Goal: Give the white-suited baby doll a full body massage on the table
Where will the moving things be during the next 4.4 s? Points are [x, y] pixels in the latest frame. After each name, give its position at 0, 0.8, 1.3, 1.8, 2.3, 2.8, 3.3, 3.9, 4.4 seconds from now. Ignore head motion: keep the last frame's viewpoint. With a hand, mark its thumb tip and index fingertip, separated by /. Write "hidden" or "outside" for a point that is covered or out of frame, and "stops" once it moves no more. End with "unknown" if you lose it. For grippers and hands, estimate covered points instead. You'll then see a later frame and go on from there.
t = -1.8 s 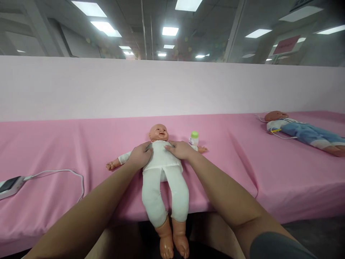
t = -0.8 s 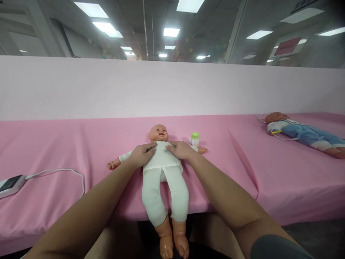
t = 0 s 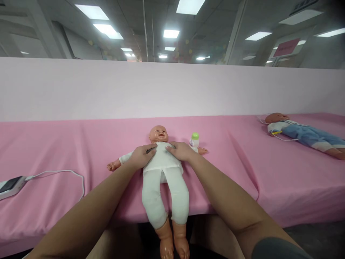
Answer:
left hand: [156, 150]/[157, 145] [155, 150]/[157, 145] [155, 150]/[157, 145] [155, 150]/[157, 145] [155, 151]/[156, 145] [155, 151]/[156, 145] [155, 151]/[156, 145] [150, 149]/[150, 145] [145, 148]/[144, 145]
right hand: [166, 146]/[168, 144] [166, 147]/[168, 145] [166, 147]/[168, 144] [166, 147]/[168, 145] [166, 147]/[168, 144] [166, 147]/[168, 145] [166, 147]/[168, 145] [166, 147]/[168, 145] [174, 142]/[176, 140]

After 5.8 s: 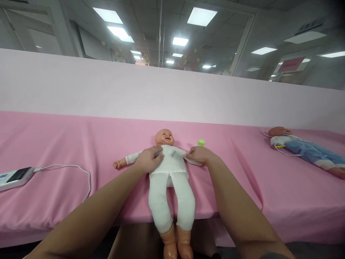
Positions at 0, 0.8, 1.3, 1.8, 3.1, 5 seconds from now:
left hand: [162, 154]/[163, 148] [162, 154]/[163, 151] [161, 154]/[162, 150] [158, 150]/[161, 144] [136, 148]/[130, 146] [128, 145]/[127, 143]
right hand: [185, 156]/[191, 157] [205, 169]/[204, 165] [201, 149]/[202, 145] [183, 136]/[185, 134] [195, 142]/[192, 142] [197, 147]/[199, 150]

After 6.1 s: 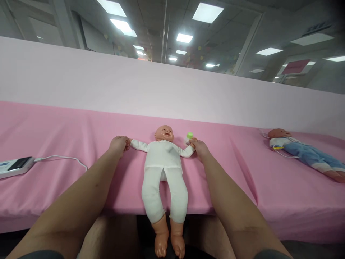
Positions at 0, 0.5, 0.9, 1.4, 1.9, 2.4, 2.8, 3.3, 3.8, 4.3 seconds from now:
right hand: [190, 141]/[189, 141] [195, 143]/[196, 146] unknown

